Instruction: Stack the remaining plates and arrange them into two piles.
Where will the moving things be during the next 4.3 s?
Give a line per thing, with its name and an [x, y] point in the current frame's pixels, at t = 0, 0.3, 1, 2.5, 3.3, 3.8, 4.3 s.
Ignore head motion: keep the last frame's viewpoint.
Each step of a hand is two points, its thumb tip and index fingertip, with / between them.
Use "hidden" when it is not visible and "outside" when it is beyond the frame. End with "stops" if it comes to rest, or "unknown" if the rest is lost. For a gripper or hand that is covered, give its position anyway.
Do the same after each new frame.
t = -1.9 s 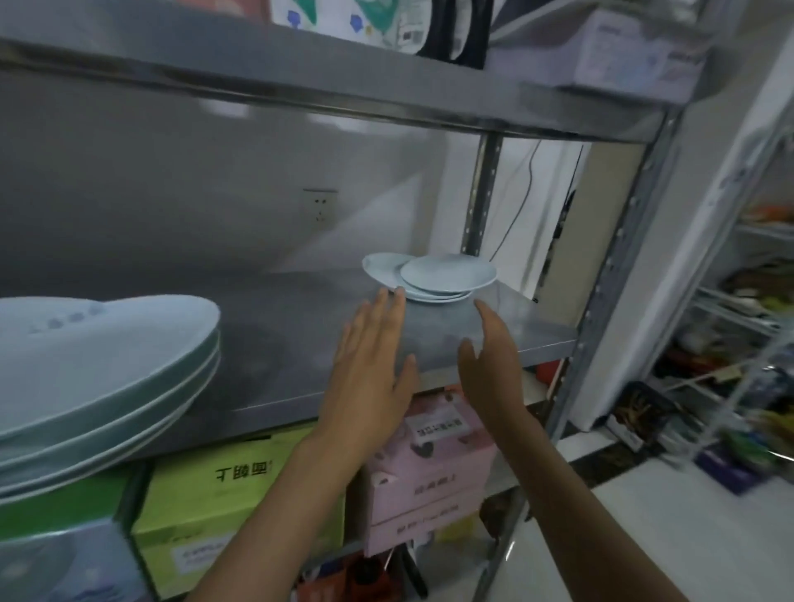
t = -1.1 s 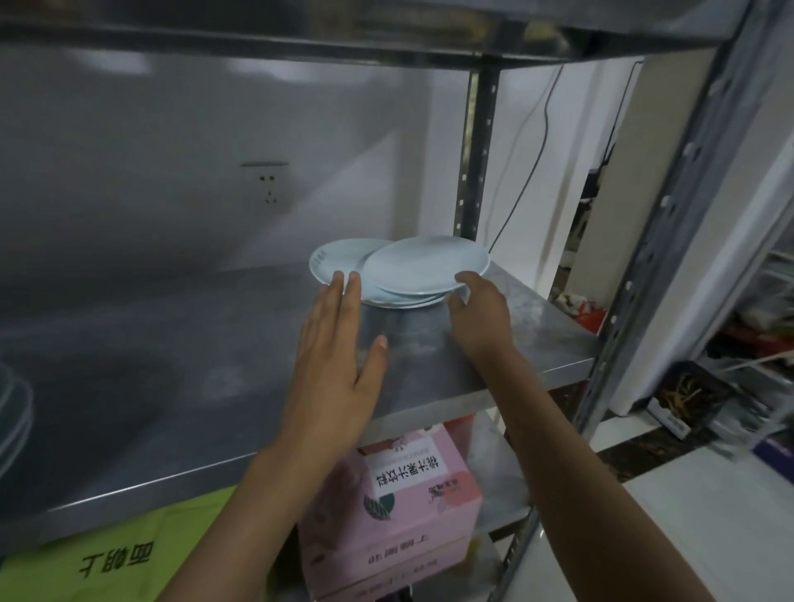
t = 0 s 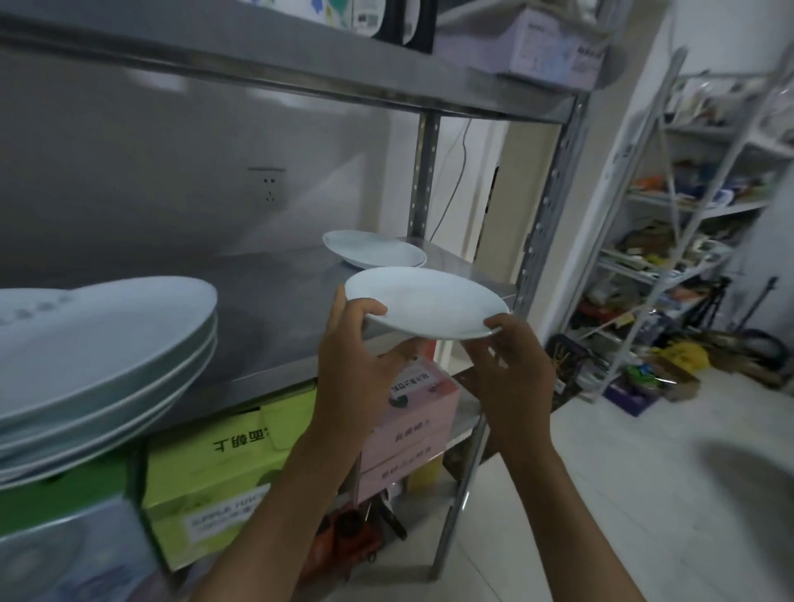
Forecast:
small pale blue plate: [427, 302] [404, 278] hidden outside stops
left hand: [430, 335]/[389, 310] [404, 331]/[365, 304] unknown
right hand: [466, 339]/[482, 321] [448, 329]/[495, 269] outside outside [289, 246]/[312, 195] [453, 283]/[458, 255] [436, 271]/[440, 246]

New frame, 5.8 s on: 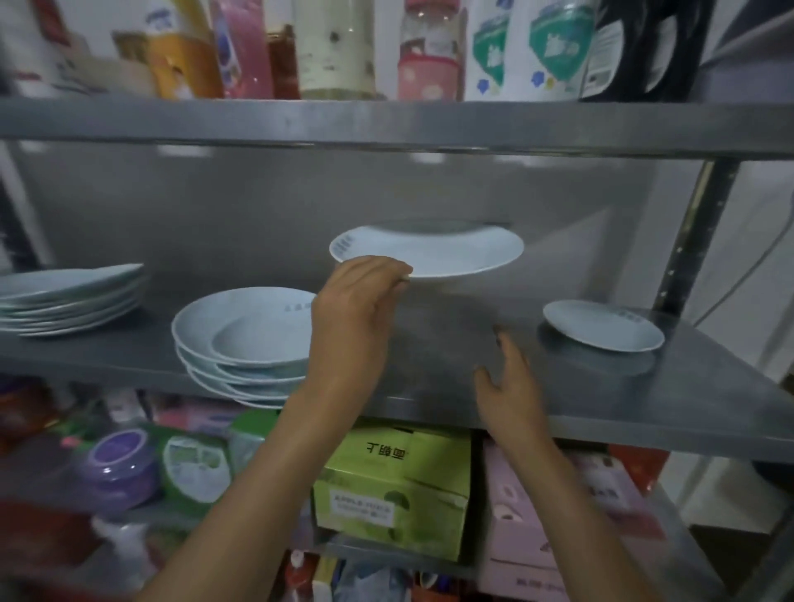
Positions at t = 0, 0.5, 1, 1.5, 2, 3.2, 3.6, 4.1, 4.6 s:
large pale blue plate: [427, 249] [286, 272] [289, 303] [282, 308] stops
small pale blue plate with lettering: [603, 325] [603, 325] [603, 325] [603, 325] [603, 325] [601, 323] [610, 327] [541, 352] [301, 262]
left hand: [395, 281]/[403, 274] [223, 307]/[233, 301] [208, 346]/[222, 337] [227, 364]/[240, 334] [472, 405]/[485, 361] [567, 340]/[559, 307] [557, 351]/[535, 302] [525, 394]/[480, 348] [280, 312]/[228, 269]
right hand: [478, 362]/[497, 328] [447, 385]/[466, 347] [432, 395]/[455, 356] [430, 394]/[455, 353] [552, 398]/[574, 360] [640, 330]/[626, 331] [657, 363]/[638, 354] [620, 418]/[601, 395] [373, 341]/[434, 277]

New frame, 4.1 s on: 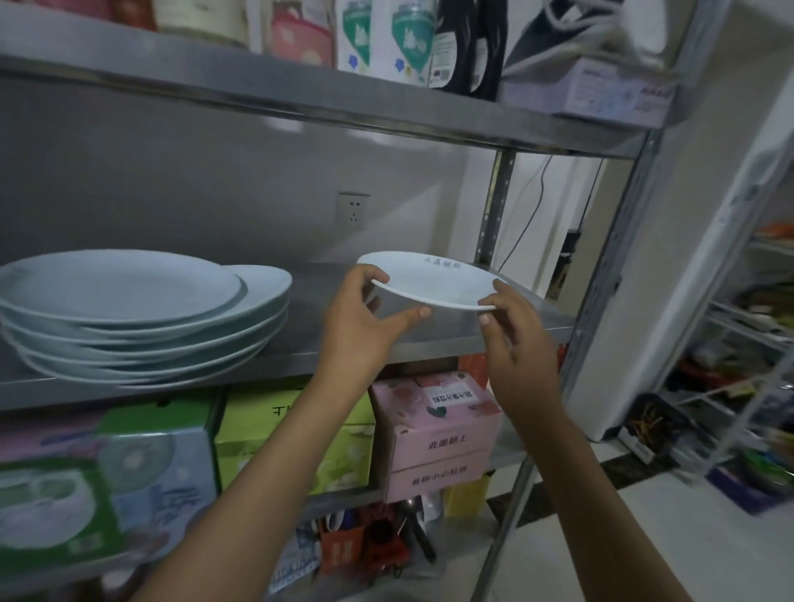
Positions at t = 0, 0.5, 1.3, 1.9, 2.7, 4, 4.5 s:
small pale blue plate with lettering: [434, 279] [234, 207] outside outside outside outside outside
left hand: [428, 310]/[391, 283] [235, 254]/[161, 214] outside outside outside outside outside
right hand: [486, 313]/[475, 300] [309, 283]/[355, 224] outside outside outside outside outside

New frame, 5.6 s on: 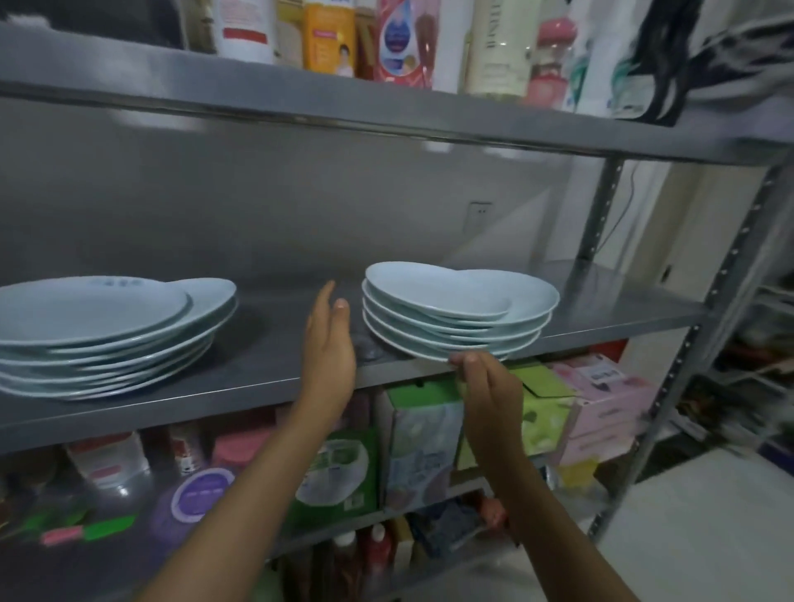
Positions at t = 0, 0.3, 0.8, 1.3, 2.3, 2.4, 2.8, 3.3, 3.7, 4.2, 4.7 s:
large pale blue plate: [437, 289] [437, 289] [430, 289] [426, 284] [416, 276] [417, 277] [427, 277] stops
stack of large plates: [457, 323] [457, 323] [443, 325] [438, 319] [431, 311] [432, 311] [440, 310] stops
left hand: [338, 301]/[331, 277] [400, 310]/[376, 286] [410, 338]/[408, 324] [385, 320]/[404, 312] [366, 311]/[378, 313] [367, 310]/[385, 309] [361, 309]/[359, 310] [327, 279]/[300, 245] [45, 250]/[33, 206] outside outside/[14, 285]
right hand: [475, 355]/[450, 364] [556, 346]/[544, 339] [554, 326]/[515, 333] [543, 310]/[496, 320] [534, 288]/[502, 304] [532, 288]/[497, 302] [539, 288]/[532, 287] [408, 271]/[427, 238] [228, 265]/[251, 238] [199, 271]/[225, 263] [201, 268]/[206, 277]

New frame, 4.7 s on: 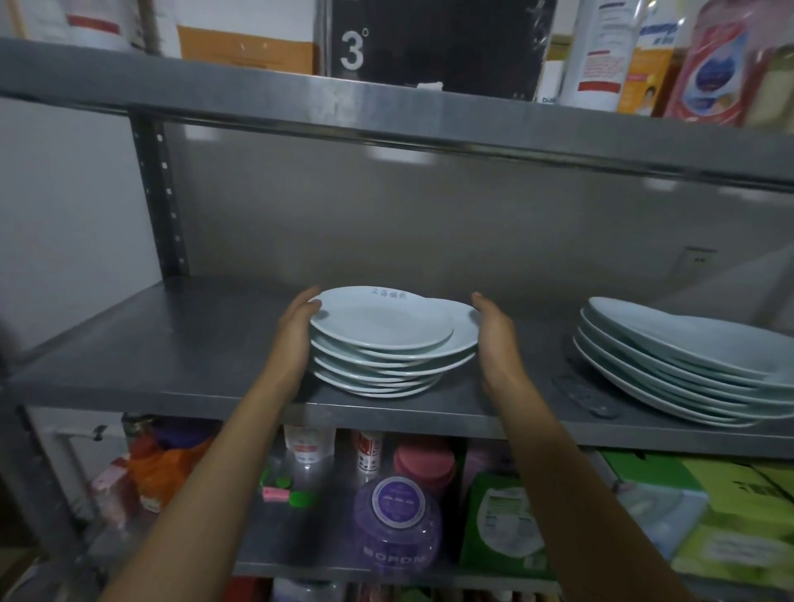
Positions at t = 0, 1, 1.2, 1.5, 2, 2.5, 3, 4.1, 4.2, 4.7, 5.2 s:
small pale blue plate with lettering: [381, 317] [385, 325] [388, 325] [383, 330] stops
stack of large plates: [689, 376] [689, 376] [689, 376] [689, 376] [689, 376] [689, 376] [689, 376] [678, 378] stops
left hand: [319, 304]/[324, 289] [329, 301]/[344, 300] [327, 295]/[339, 299] [328, 305]/[340, 310] [325, 309]/[332, 306] [349, 283]/[337, 265] [596, 307]/[579, 265] [629, 297]/[593, 297] [621, 299]/[595, 296] [626, 306]/[617, 303] [622, 307]/[614, 308]
right hand: [468, 296]/[457, 303] [442, 313]/[430, 316] [447, 307]/[433, 312] [435, 322]/[423, 317] [431, 329]/[430, 314] [458, 312]/[463, 299] [653, 298]/[664, 261] outside/[768, 332] [792, 331]/[773, 335] [771, 340]/[745, 332] [770, 337]/[745, 327]

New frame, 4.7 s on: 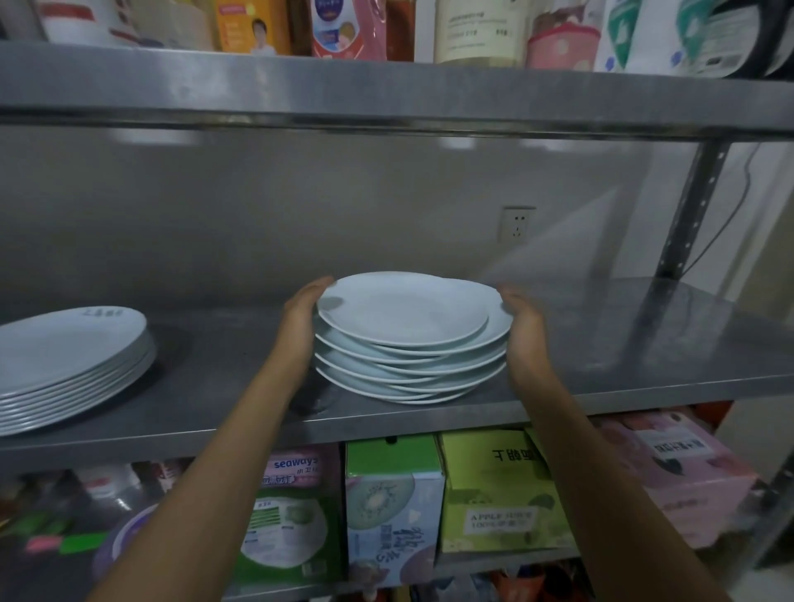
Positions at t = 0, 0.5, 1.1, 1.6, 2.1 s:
large pale blue plate: [402, 308] [400, 307] [405, 317] [414, 322] [414, 331]
stack of large plates: [412, 354] [410, 354] [406, 361] [414, 365] [414, 371]
left hand: [332, 282]/[340, 279] [329, 283]/[343, 284] [333, 303]/[339, 295] [344, 288]/[355, 297] [347, 298]/[370, 313]
right hand: [498, 298]/[484, 292] [490, 295]/[478, 287] [475, 310]/[471, 301] [480, 304]/[469, 300] [474, 326]/[475, 312]

